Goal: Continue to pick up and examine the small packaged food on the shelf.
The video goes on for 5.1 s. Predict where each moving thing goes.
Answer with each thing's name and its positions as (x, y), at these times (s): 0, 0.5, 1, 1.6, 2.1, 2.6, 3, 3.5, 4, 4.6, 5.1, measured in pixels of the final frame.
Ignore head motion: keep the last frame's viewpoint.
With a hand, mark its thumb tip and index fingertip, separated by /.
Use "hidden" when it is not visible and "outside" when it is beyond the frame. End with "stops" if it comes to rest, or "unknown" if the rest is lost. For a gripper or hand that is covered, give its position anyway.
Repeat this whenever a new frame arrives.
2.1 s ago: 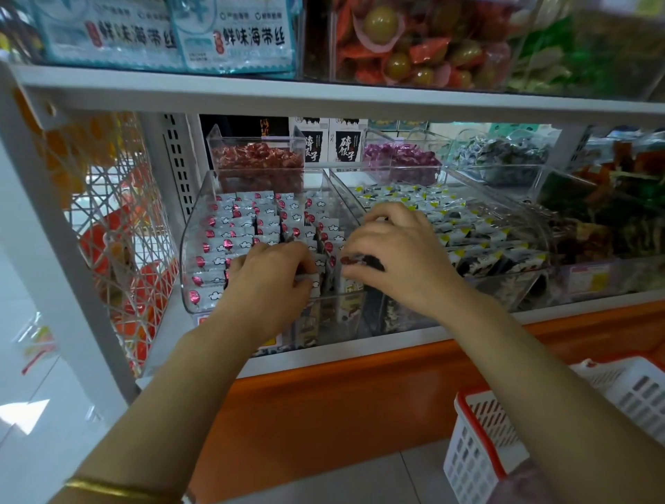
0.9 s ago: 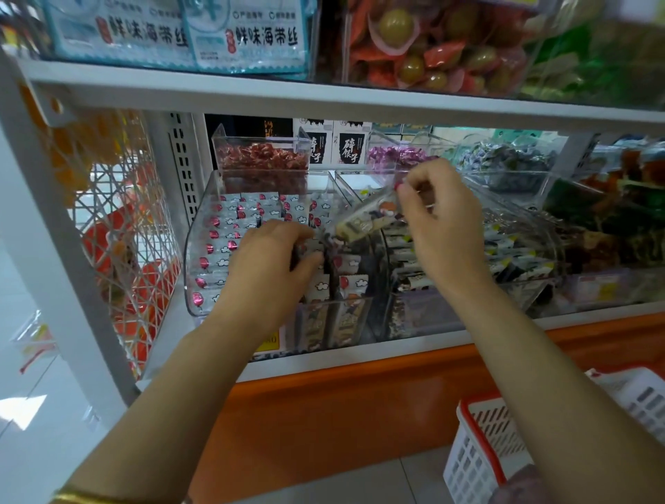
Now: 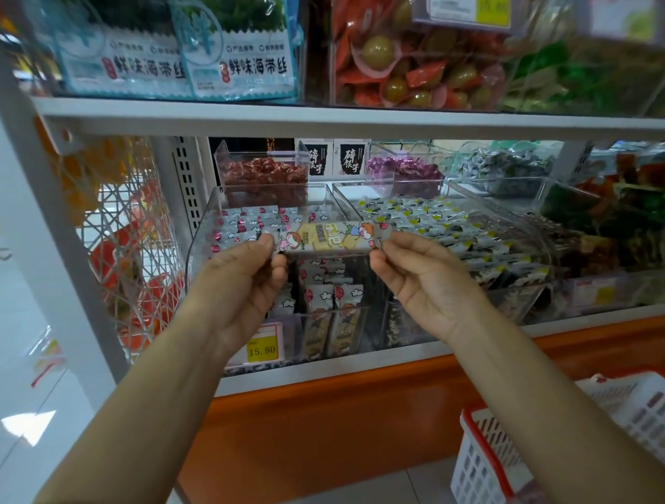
small silver and yellow snack bar: (330, 237) (342, 254) (347, 272) (353, 262) (384, 232) (379, 241) (354, 259) (340, 264) hidden hidden hidden
small silver and yellow snack bar: hidden hidden hidden hidden hidden hidden hidden (336, 253) (336, 252) (356, 236) (334, 232)
left hand: (272, 236)/(277, 242) (305, 245)/(304, 225) (323, 258)/(318, 264) (332, 263)/(334, 246) (333, 251)/(332, 249) (343, 279)/(339, 293) (341, 292)/(348, 301) (319, 287)/(327, 279) (297, 251)/(308, 243) (306, 237)/(321, 241) (281, 224)/(281, 234)
right hand: (380, 247)/(380, 233) (369, 244)/(362, 233) (363, 241)/(360, 258) (378, 234)/(370, 247) (404, 224)/(408, 234) (390, 226)/(404, 221) (340, 258)/(343, 227) (343, 239)/(328, 233) (342, 225)/(341, 225) (403, 214)/(398, 217) (378, 248)/(375, 226)

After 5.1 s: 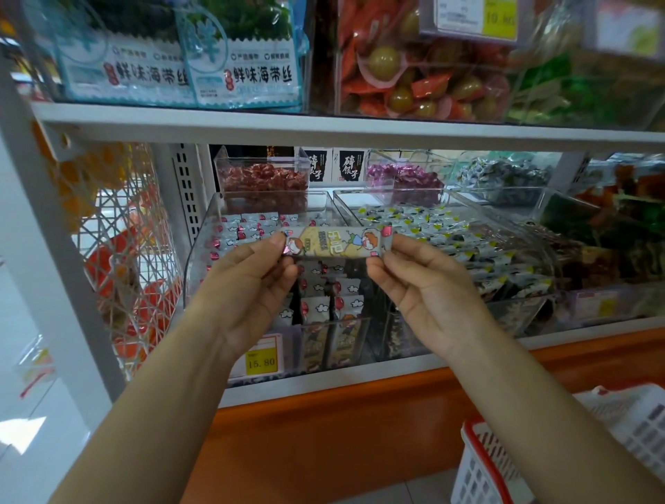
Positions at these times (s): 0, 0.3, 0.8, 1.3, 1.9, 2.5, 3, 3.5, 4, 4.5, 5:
small silver and yellow snack bar: (337, 242) (341, 246) (348, 262) (348, 282) (364, 273) (409, 235) (395, 242) (356, 239) (343, 273) hidden hidden
small silver and yellow snack bar: hidden hidden hidden hidden hidden hidden hidden hidden hidden (333, 256) (359, 231)
left hand: (282, 233)/(283, 244) (286, 229)/(291, 244) (317, 265)/(318, 224) (326, 262)/(329, 277) (346, 277)/(345, 255) (311, 247)/(316, 237) (322, 270)/(340, 276) (306, 278)/(342, 289) (290, 274)/(336, 274) (277, 254)/(311, 256) (311, 246)/(309, 224)
right hand: (381, 258)/(378, 236) (389, 248)/(386, 239) (378, 251)/(372, 247) (374, 248)/(376, 269) (389, 247)/(391, 267) (427, 229)/(425, 232) (408, 228)/(419, 232) (343, 229)/(353, 204) (338, 273)/(339, 271) (338, 237)/(327, 235) (402, 196)/(402, 201)

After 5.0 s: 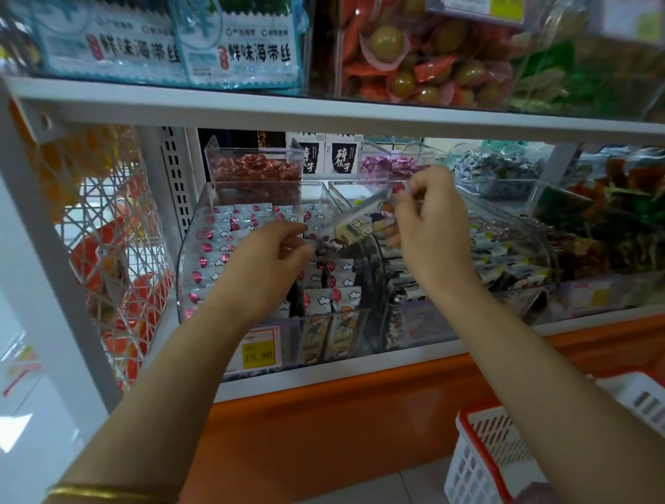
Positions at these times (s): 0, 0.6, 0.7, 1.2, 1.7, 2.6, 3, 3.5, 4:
small silver and yellow snack bar: (359, 221) (355, 233) (354, 231) (356, 243) (373, 265) (364, 270) (369, 272) (368, 227) (370, 221)
left hand: (309, 237)/(306, 214) (301, 232)/(309, 244) (301, 230)/(306, 244) (318, 230)/(330, 238) (343, 261)/(347, 241) (345, 259)/(344, 251) (334, 256)/(344, 251) (307, 210)/(320, 218) (307, 258)/(333, 261)
right hand: (402, 185)/(403, 190) (397, 238)/(387, 228) (398, 235)/(389, 230) (391, 243)/(391, 239) (391, 236)/(390, 258) (383, 240)/(379, 258) (392, 250)/(389, 259) (393, 225)/(397, 202) (371, 207)/(387, 195)

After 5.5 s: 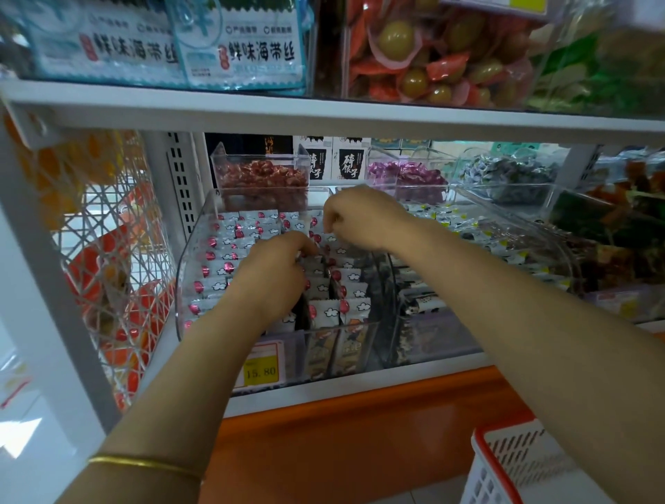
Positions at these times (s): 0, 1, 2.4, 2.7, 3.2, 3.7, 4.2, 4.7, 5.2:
small silver and yellow snack bar: (332, 240) (374, 238) (356, 259) (355, 269) (368, 283) (355, 295) (369, 287) (377, 237) (342, 227)
left hand: (283, 262)/(316, 243) (315, 237)/(309, 213) (318, 260)/(324, 244) (327, 275)/(336, 237) (352, 287)/(348, 265) (334, 265)/(328, 287) (338, 279)/(348, 256) (322, 223)/(331, 230) (328, 264)/(331, 263)
right hand: (336, 221)/(324, 226) (427, 210)/(431, 218) (397, 255)/(398, 265) (393, 256)/(388, 251) (394, 253)/(394, 274) (385, 259)/(384, 276) (400, 264)/(396, 278) (392, 234)/(397, 212) (334, 227)/(343, 205)

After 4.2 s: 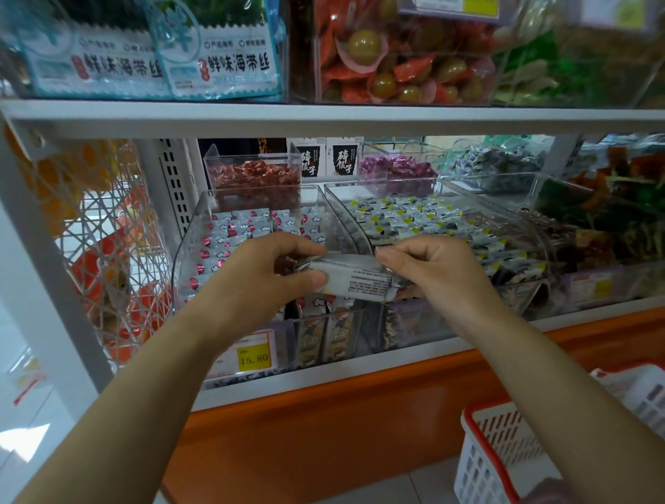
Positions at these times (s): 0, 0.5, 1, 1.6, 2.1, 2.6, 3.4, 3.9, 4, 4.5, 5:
small silver and yellow snack bar: (350, 276) (357, 229) (328, 222) hidden hidden hidden hidden hidden hidden hidden hidden
small silver and yellow snack bar: hidden hidden hidden (315, 226) (308, 224) (354, 244) (361, 244) (359, 256) (362, 259) (361, 276) (355, 282)
left hand: (321, 270)/(330, 248) (305, 218)/(315, 225) (315, 258)/(320, 256) (290, 247)/(301, 242) (264, 244)/(279, 238) (307, 240)/(320, 244) (306, 239)/(315, 236) (327, 257)/(332, 231) (332, 259)/(335, 228) (342, 261)/(342, 270) (335, 270)/(337, 275)
right hand: (379, 254)/(375, 266) (371, 226)/(374, 205) (320, 222)/(328, 201) (320, 211)/(305, 217) (320, 202)/(321, 202) (391, 231)/(388, 240) (411, 247)/(409, 231) (389, 248)/(393, 242) (388, 247)/(384, 241) (383, 251)/(380, 262) (376, 254)/(369, 264)

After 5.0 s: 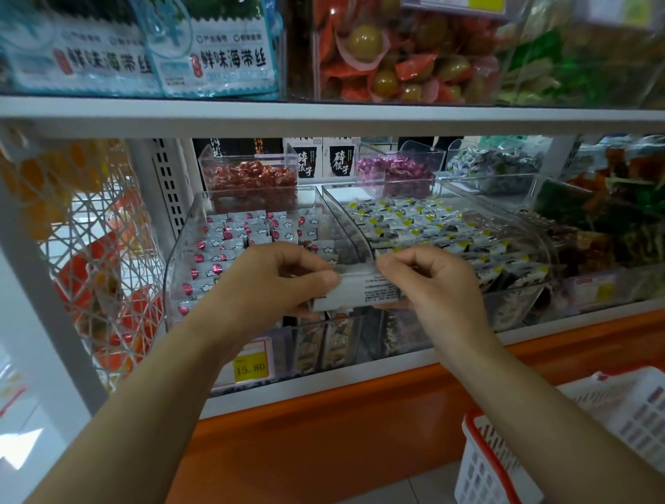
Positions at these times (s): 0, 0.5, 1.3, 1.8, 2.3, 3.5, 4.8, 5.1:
small silver and yellow snack bar: (355, 288) (345, 264) (315, 222) hidden hidden hidden hidden hidden
small silver and yellow snack bar: hidden hidden hidden (306, 224) (303, 221) (355, 253) (359, 243) (362, 243)
left hand: (335, 275)/(337, 281) (316, 257)/(330, 252) (309, 261)/(307, 247) (297, 262)/(300, 245) (281, 254)/(286, 237) (294, 236)/(294, 263) (309, 236)/(305, 240) (311, 239)/(309, 237)
right hand: (377, 258)/(370, 269) (382, 259)/(374, 248) (306, 221)/(313, 202) (307, 204)/(299, 212) (316, 191)/(315, 195) (399, 251)/(409, 263) (396, 238)/(395, 244) (407, 236)/(398, 242)

